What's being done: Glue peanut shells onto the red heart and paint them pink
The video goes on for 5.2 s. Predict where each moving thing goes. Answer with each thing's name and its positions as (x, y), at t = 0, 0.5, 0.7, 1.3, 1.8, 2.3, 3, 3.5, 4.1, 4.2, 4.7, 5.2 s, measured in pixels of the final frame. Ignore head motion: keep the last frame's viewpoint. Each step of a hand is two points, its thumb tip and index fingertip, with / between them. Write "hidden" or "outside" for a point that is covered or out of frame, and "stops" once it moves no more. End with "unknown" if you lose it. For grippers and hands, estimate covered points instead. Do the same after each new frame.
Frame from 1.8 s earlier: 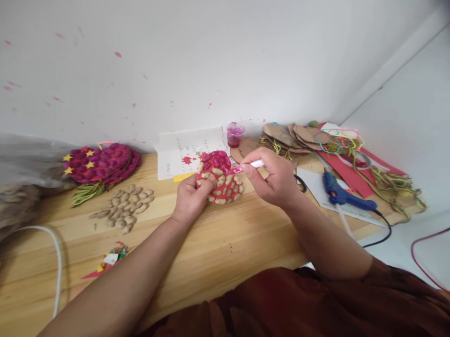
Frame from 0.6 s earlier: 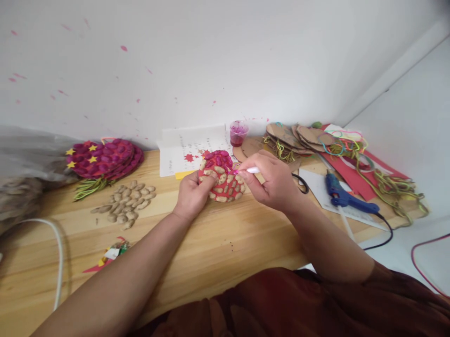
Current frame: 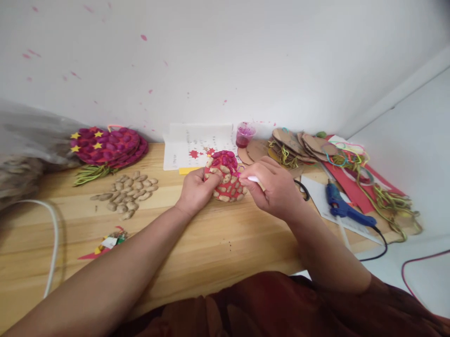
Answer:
white-handled paintbrush: (247, 178) (253, 170) (253, 169) (255, 167) (260, 163) (257, 163) (259, 164) (255, 166) (260, 165) (256, 167) (260, 164) (252, 171)
right hand: (242, 181)/(242, 182) (253, 170)/(252, 171) (254, 169)/(253, 170) (257, 165)/(256, 166) (260, 163)/(257, 163) (260, 162)/(257, 163) (259, 162)/(258, 163) (257, 166)/(256, 167) (261, 164)/(259, 165) (259, 166)/(258, 166) (261, 164)/(259, 165) (252, 172)/(249, 173)

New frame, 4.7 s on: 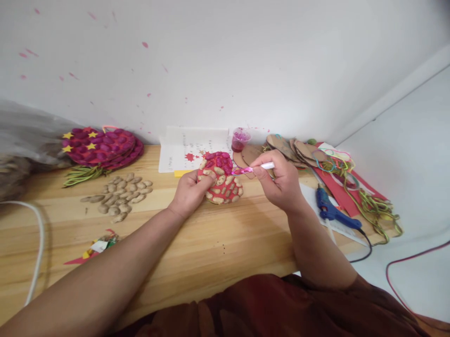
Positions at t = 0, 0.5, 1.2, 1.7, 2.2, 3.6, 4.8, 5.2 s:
white-handled paintbrush: (253, 168) (246, 174) (248, 170) (251, 166) (254, 127) (244, 163) (243, 169) (245, 171)
left hand: (217, 176)/(213, 183) (219, 176)/(217, 181) (225, 180)/(221, 181) (222, 176)/(220, 180) (222, 177)/(222, 179) (221, 181)/(219, 186) (223, 182)/(218, 191) (224, 183)/(216, 193)
right hand: (255, 168)/(253, 169) (246, 176)/(243, 176) (248, 170)/(246, 169) (253, 167)/(251, 166) (255, 119)/(256, 125) (245, 161)/(245, 159) (243, 170)/(242, 166) (243, 174)/(242, 168)

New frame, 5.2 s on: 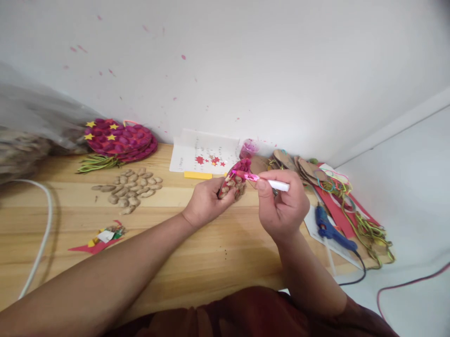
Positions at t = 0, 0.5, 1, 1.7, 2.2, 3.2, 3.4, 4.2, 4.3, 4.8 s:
red heart covered with peanut shells: (237, 180) (237, 180) (236, 181) (235, 180) (235, 180) (237, 187) (238, 188) stops
white-handled paintbrush: (262, 181) (259, 183) (259, 182) (253, 186) (250, 188) (252, 185) (252, 182) (257, 180) (251, 183) (257, 182)
left hand: (234, 189)/(226, 198) (234, 189)/(224, 199) (234, 189)/(224, 198) (234, 189)/(223, 197) (233, 189)/(222, 197) (238, 191)/(234, 192) (239, 192)/(235, 192) (243, 193)/(238, 193) (243, 194)/(238, 194) (238, 196)/(236, 195)
right hand: (259, 183)/(261, 178) (254, 185)/(257, 180) (256, 184)/(258, 179) (251, 189)/(251, 184) (247, 191)/(248, 186) (251, 187)/(249, 183) (252, 185)/(250, 181) (256, 183)/(255, 178) stops

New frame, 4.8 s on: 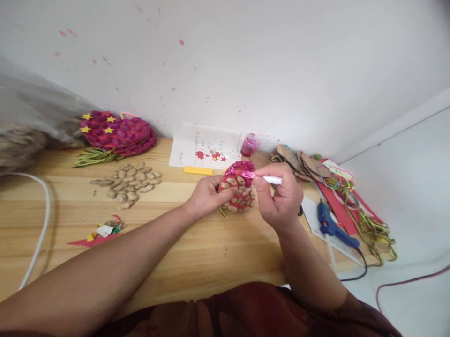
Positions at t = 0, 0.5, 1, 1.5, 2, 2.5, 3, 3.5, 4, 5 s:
white-handled paintbrush: (258, 177) (251, 182) (257, 175) (258, 176) (256, 176) (257, 176) (256, 178) (254, 178) (259, 177) (268, 175)
right hand: (255, 179)/(255, 175) (249, 184)/(249, 180) (258, 177)/(256, 174) (258, 177)/(256, 174) (255, 178)/(254, 175) (256, 178)/(255, 175) (252, 181)/(251, 177) (253, 179)/(250, 178) (256, 178)/(255, 176) (268, 176)/(266, 174)

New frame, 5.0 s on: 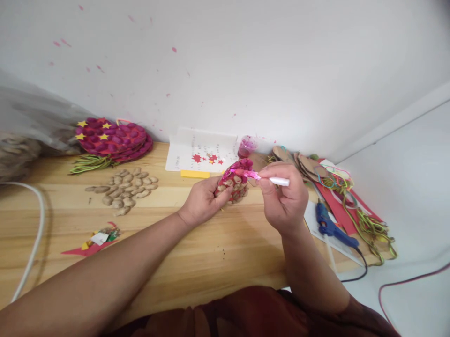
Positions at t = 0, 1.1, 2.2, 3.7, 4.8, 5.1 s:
right hand: (263, 179)/(261, 177) (264, 184)/(264, 179) (261, 181)/(260, 177) (254, 181)/(253, 176) stops

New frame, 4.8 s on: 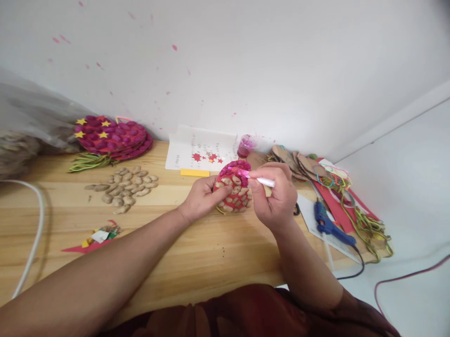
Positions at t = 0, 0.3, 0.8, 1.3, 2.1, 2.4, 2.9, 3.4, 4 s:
white-handled paintbrush: (255, 178) (255, 176) (259, 173) (256, 174) (257, 174) (255, 178) (255, 178) (258, 174) (278, 166)
right hand: (251, 180)/(249, 176) (254, 178)/(252, 175) (259, 174)/(256, 170) (254, 177)/(251, 174) (256, 176)/(254, 173) (252, 179)/(251, 177) (253, 179)/(252, 176) (256, 176)/(254, 173) (281, 166)/(279, 164)

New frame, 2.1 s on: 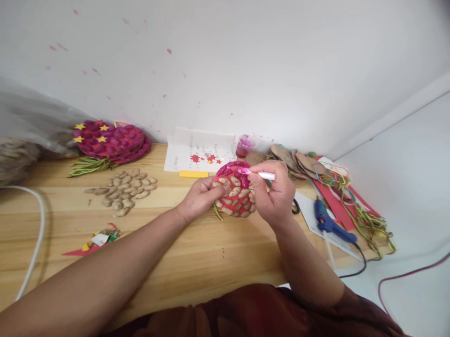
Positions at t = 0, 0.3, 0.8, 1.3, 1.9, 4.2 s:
red heart covered with peanut shells: (234, 189) (233, 187) (232, 186) (232, 185) (232, 181) (210, 158)
white-handled paintbrush: (254, 173) (252, 177) (252, 178) (255, 174) (275, 165) hidden
left hand: (234, 187)/(233, 189) (234, 188)/(233, 189) (233, 188)/(232, 188) (232, 184)/(230, 187) (229, 183)/(226, 187) (213, 164)/(209, 171)
right hand: (254, 175)/(251, 173) (249, 179)/(248, 176) (250, 178)/(249, 176) (254, 176)/(251, 173) (278, 165)/(275, 163) unknown

